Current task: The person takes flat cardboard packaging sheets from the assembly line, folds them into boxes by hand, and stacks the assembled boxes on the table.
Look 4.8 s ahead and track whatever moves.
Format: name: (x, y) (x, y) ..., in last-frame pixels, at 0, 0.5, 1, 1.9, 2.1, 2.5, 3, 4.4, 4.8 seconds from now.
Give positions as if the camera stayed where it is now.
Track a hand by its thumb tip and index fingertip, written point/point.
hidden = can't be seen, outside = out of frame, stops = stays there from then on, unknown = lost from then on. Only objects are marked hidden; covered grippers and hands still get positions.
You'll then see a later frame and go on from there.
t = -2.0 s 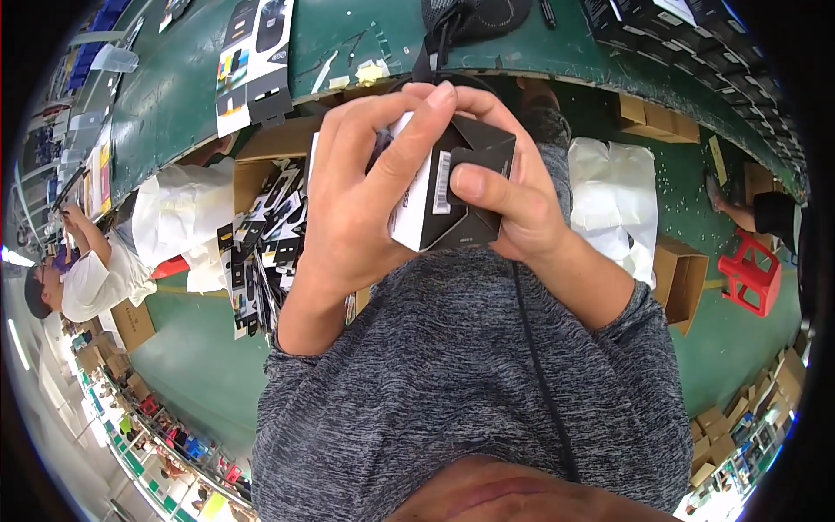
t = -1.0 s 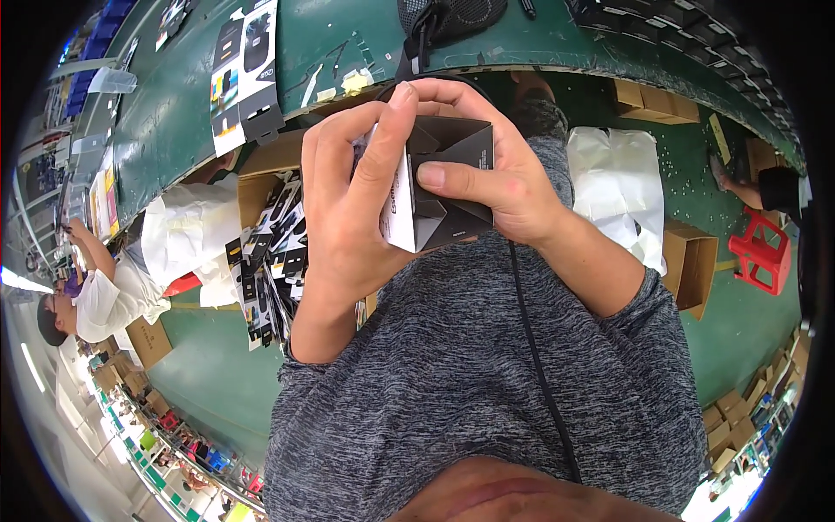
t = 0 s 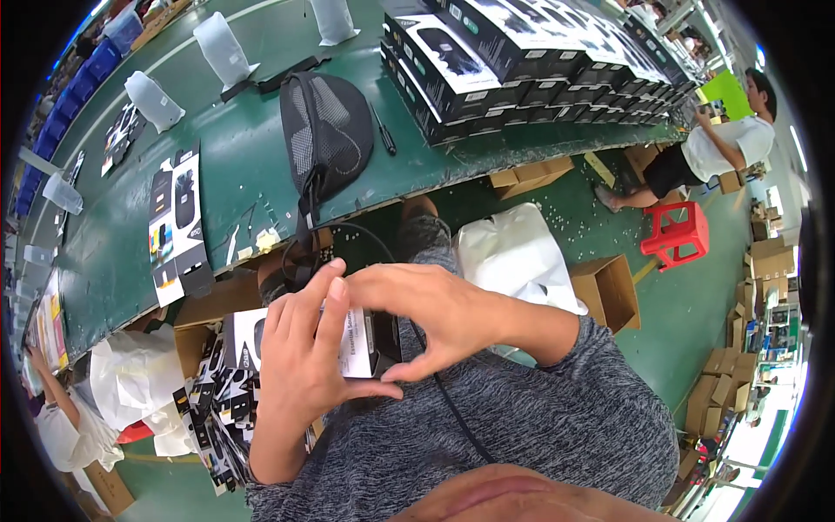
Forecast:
black and white cardboard box: (326, 343) (466, 18) (461, 40) stops
black and white cardboard box: (179, 227) (179, 227) (179, 227) (275, 258) (239, 270) (241, 311) (257, 282) (295, 328) (337, 331)
left hand: (398, 383)/(334, 271) (354, 356)/(306, 334) (220, 259)/(182, 231) (291, 343)/(269, 282) (295, 343)/(199, 267) (269, 403)/(267, 252) (280, 327)/(229, 287) (353, 364)/(266, 302) (362, 364)/(359, 341)
right hand: (392, 373)/(341, 302) (479, 62)/(506, 26) (452, 136)/(451, 101) (323, 256)/(313, 233) (319, 297)/(291, 272) (302, 358)/(238, 278) (335, 298)/(330, 210) (358, 367)/(349, 295) (387, 391)/(328, 336)

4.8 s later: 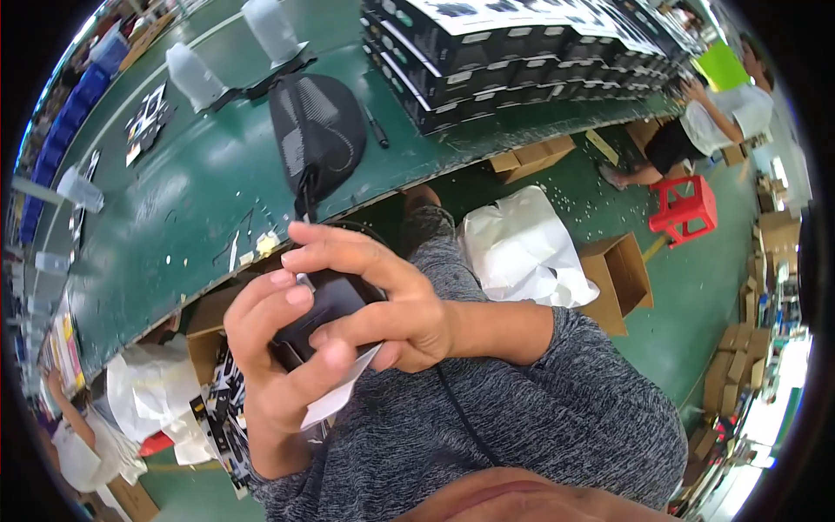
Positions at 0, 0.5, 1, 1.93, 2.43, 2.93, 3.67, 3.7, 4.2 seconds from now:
black and white cardboard box: (326, 333) (312, 314) (261, 310) (288, 304) (295, 305) (285, 321) (301, 322) (305, 326) (316, 335)
left hand: (356, 364)/(345, 342) (329, 389)/(287, 333) (265, 350)/(191, 271) (340, 331)/(272, 278) (366, 352)/(253, 292) (348, 362)/(238, 286) (358, 351)/(272, 295) (357, 351)/(273, 301) (360, 361)/(307, 303)
right hand: (379, 390)/(318, 339) (324, 389)/(333, 335) (313, 389)/(270, 290) (338, 322)/(288, 260) (349, 349)/(311, 276) (337, 341)/(328, 308) (325, 317)/(303, 272) (323, 328)/(299, 278) (323, 344)/(293, 285)

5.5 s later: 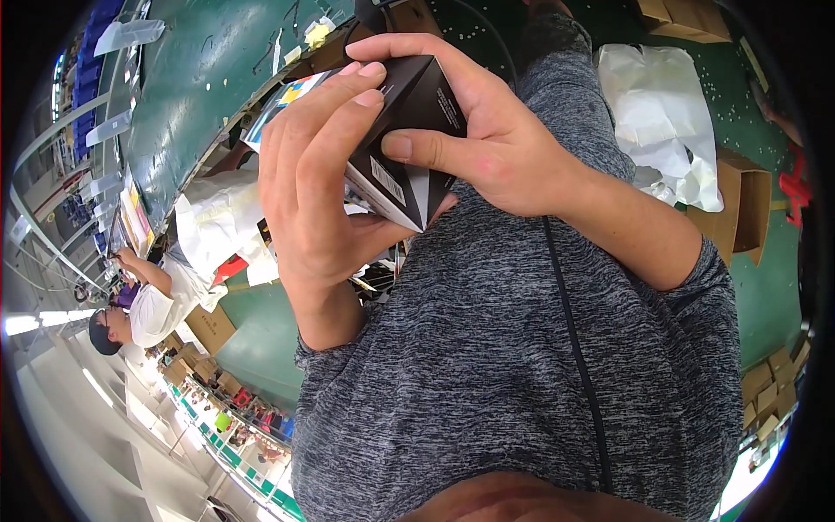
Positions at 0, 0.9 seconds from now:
black and white cardboard box: (385, 137) (396, 195)
left hand: (450, 190)/(369, 85) (466, 271)/(340, 124)
right hand: (385, 144)/(356, 59) (423, 152)/(360, 86)

